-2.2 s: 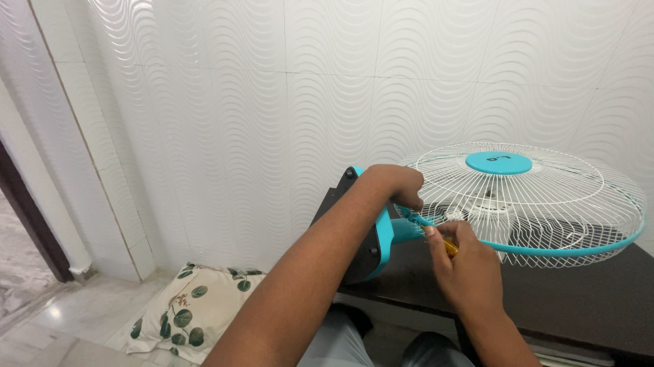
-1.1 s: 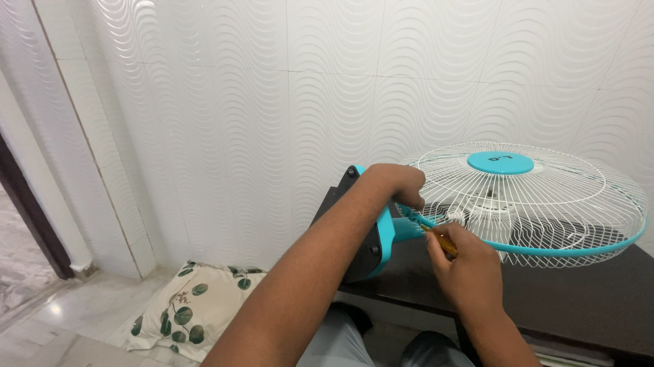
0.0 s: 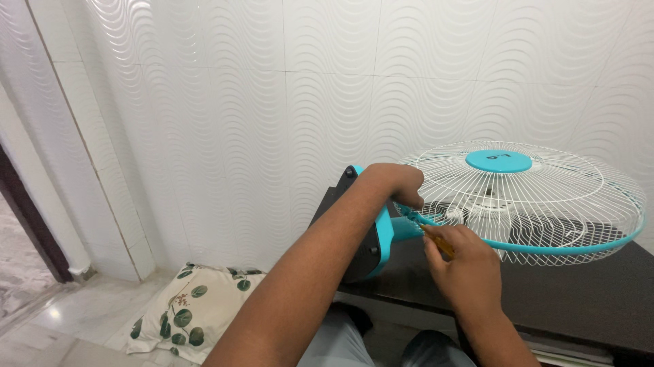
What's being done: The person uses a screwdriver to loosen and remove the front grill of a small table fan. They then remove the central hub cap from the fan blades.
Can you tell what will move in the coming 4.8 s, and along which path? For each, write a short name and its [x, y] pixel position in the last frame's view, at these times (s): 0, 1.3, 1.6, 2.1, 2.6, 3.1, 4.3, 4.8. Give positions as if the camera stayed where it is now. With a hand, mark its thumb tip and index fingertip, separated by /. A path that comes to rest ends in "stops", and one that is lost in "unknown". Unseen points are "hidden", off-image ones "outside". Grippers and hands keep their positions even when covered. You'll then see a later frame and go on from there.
yellow screwdriver: [436, 238] [439, 243] [439, 246] [577, 194] [507, 215] [527, 230] [634, 283] [650, 302]
teal plastic rim ring: [519, 202] [522, 205] [523, 207] [514, 202] [526, 220] [516, 214] [499, 216] [517, 214]
white front grill with teal cap: [500, 169] [500, 169] [500, 169] [499, 167] [513, 178] [505, 176] [483, 197] [484, 196]
teal table fan body: [410, 226] [410, 226] [410, 226] [410, 224] [419, 203] [415, 196] [405, 185] [416, 177]
left hand: [416, 207]/[408, 197] [419, 209]/[408, 197] [418, 210]/[407, 198] [419, 217]/[407, 199] [407, 221]/[412, 176] [410, 218]/[399, 207] [396, 212]/[385, 208] [413, 207]/[400, 198]
right hand: [425, 239]/[430, 228] [427, 239]/[435, 233] [427, 244]/[429, 231] [542, 197]/[540, 198] [475, 236]/[484, 231] [492, 243]/[503, 233] [582, 263]/[588, 279] [615, 279]/[606, 285]

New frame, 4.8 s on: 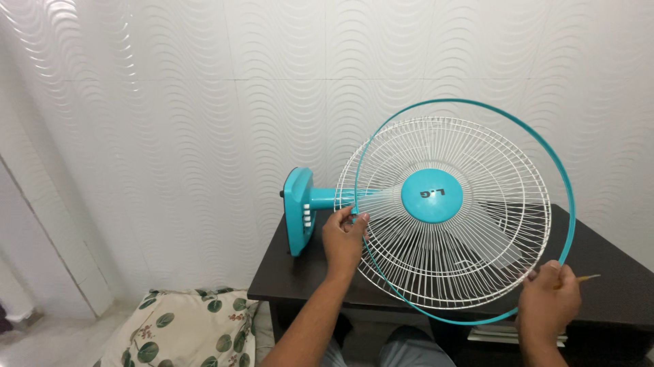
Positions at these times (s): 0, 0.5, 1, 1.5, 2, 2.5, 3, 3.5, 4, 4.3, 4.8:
yellow screwdriver: [579, 279] hidden hidden hidden outside [512, 272] [495, 238] [482, 251] [487, 249] [502, 234] [508, 152]
teal plastic rim ring: [464, 211] [574, 235] outside [595, 277] [576, 256] [566, 255] stops
white front grill with teal cap: [432, 197] [434, 200] [432, 197] [429, 198] [414, 196] [399, 185] [393, 174] [397, 178] [398, 177] [414, 163] [430, 184]
left hand: [367, 215]/[355, 205] [433, 255]/[415, 210] [424, 273]/[421, 229] [408, 273]/[377, 223] [377, 258]/[321, 235] [359, 242]/[332, 224] [347, 233]/[330, 214] [345, 240]/[309, 219] [344, 243]/[329, 218] [292, 196]/[335, 202] [319, 146]/[340, 153]
right hand: [550, 262]/[545, 267] outside outside outside [634, 308]/outside [458, 254]/[516, 264] [445, 235]/[489, 230] [454, 242]/[481, 236] [457, 245]/[480, 231] [467, 237]/[494, 216] [478, 175]/[495, 150]

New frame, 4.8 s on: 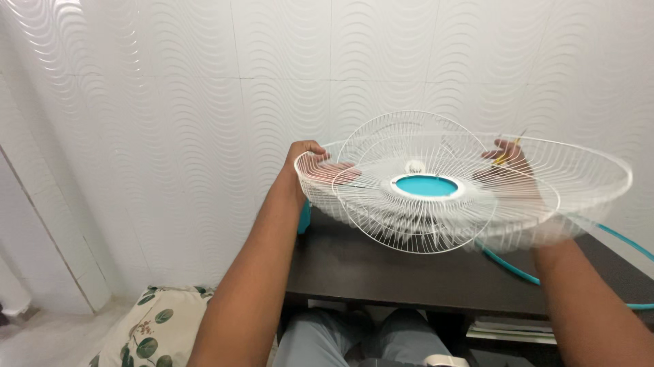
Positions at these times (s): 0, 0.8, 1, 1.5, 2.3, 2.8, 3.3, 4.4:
yellow screwdriver: [506, 156] [446, 302] [439, 315] [469, 317] [465, 306] [421, 301] [410, 294] [427, 283]
white front grill with teal cap: [429, 187] [414, 303] [414, 306] [417, 304] [418, 305] [379, 309] [371, 307] [394, 314]
small metal screw: hidden hidden hidden [433, 284] [435, 285] [387, 284] [378, 281] hidden
left hand: [321, 145]/[341, 154] [320, 257]/[334, 221] [321, 259]/[338, 225] [324, 262]/[347, 233] [414, 226]/[419, 195] [400, 235]/[382, 188] [385, 237]/[364, 201] [420, 248]/[405, 212]
right hand: [476, 178]/[494, 154] [429, 308]/[440, 277] [423, 312]/[430, 291] [462, 314]/[461, 302] [457, 299]/[456, 293] [414, 299]/[412, 290] [402, 294]/[408, 287] [410, 296]/[416, 285]

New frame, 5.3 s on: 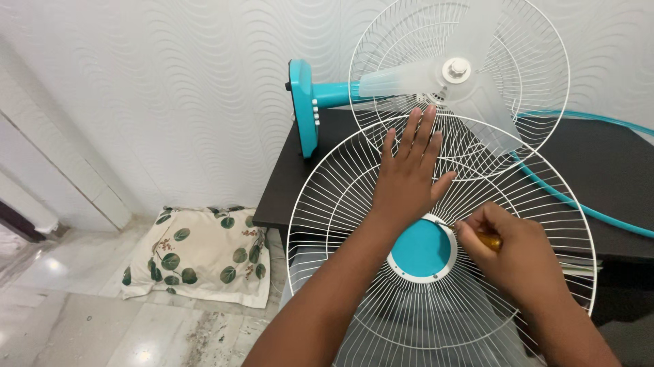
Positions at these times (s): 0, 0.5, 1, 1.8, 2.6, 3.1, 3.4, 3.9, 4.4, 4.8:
yellow screwdriver: [475, 236] [472, 245] [473, 242] [474, 242] [486, 246] [489, 244] [478, 247] [478, 245] stops
left hand: [454, 176]/[438, 134] [439, 226]/[448, 223] [440, 233]/[440, 224] stops
right hand: [452, 230]/[471, 237] [445, 247]/[452, 244] [449, 245]/[469, 239] [459, 241]/[473, 232] [468, 246]/[478, 239] [472, 245]/[479, 236] [465, 251]/[470, 239] [463, 249]/[470, 236] [461, 246]/[470, 236] [455, 244]/[463, 235]

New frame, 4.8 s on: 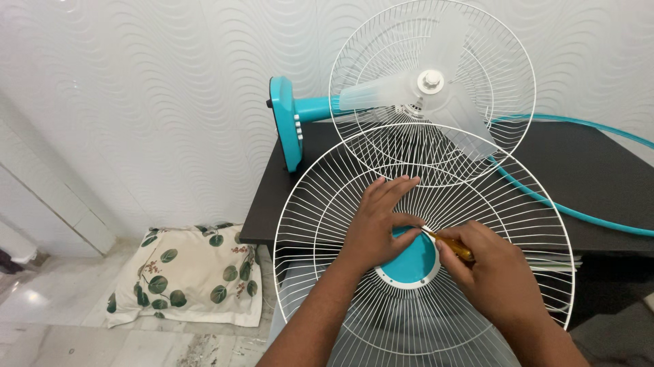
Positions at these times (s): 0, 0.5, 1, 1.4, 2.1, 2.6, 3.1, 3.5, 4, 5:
yellow screwdriver: [451, 245] [447, 244] [449, 246] [478, 240] [455, 246] [459, 250] [455, 251] [455, 247] [454, 244] [446, 227]
right hand: [433, 248]/[440, 238] [435, 248]/[450, 245] [430, 245]/[447, 245] [461, 234]/[467, 226] [444, 245]/[451, 227] [442, 249]/[452, 240] [442, 250]/[450, 239] [439, 247]/[448, 237] [438, 244]/[447, 232] [446, 231]/[461, 213]

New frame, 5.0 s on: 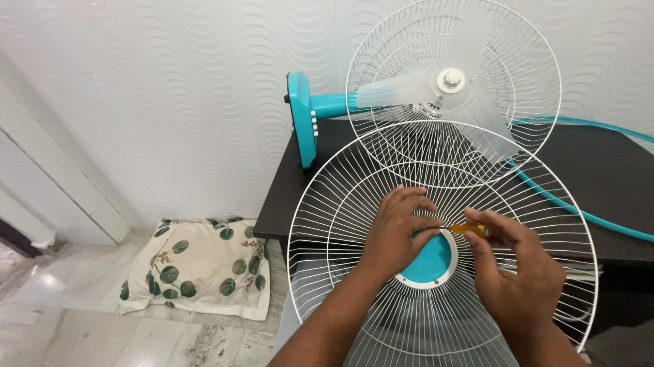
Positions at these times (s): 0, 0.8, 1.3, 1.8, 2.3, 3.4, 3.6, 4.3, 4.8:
yellow screwdriver: [467, 228] [460, 230] [466, 230] [520, 251] hidden outside [636, 220] [610, 223] [542, 241]
left hand: [438, 234]/[439, 225] [439, 234]/[439, 227] [439, 235]/[441, 228] [439, 233]/[438, 227] [443, 229]/[444, 229] [442, 237]/[443, 235] [445, 236]/[445, 235] [439, 232]/[443, 230] [431, 220]/[442, 209]
right hand: [468, 232]/[483, 215] [459, 238]/[471, 219] [469, 236]/[479, 219] [536, 238]/[538, 224] [442, 241]/[447, 227] outside [599, 213]/[603, 210] [577, 223]/[595, 207] [557, 234]/[555, 224]

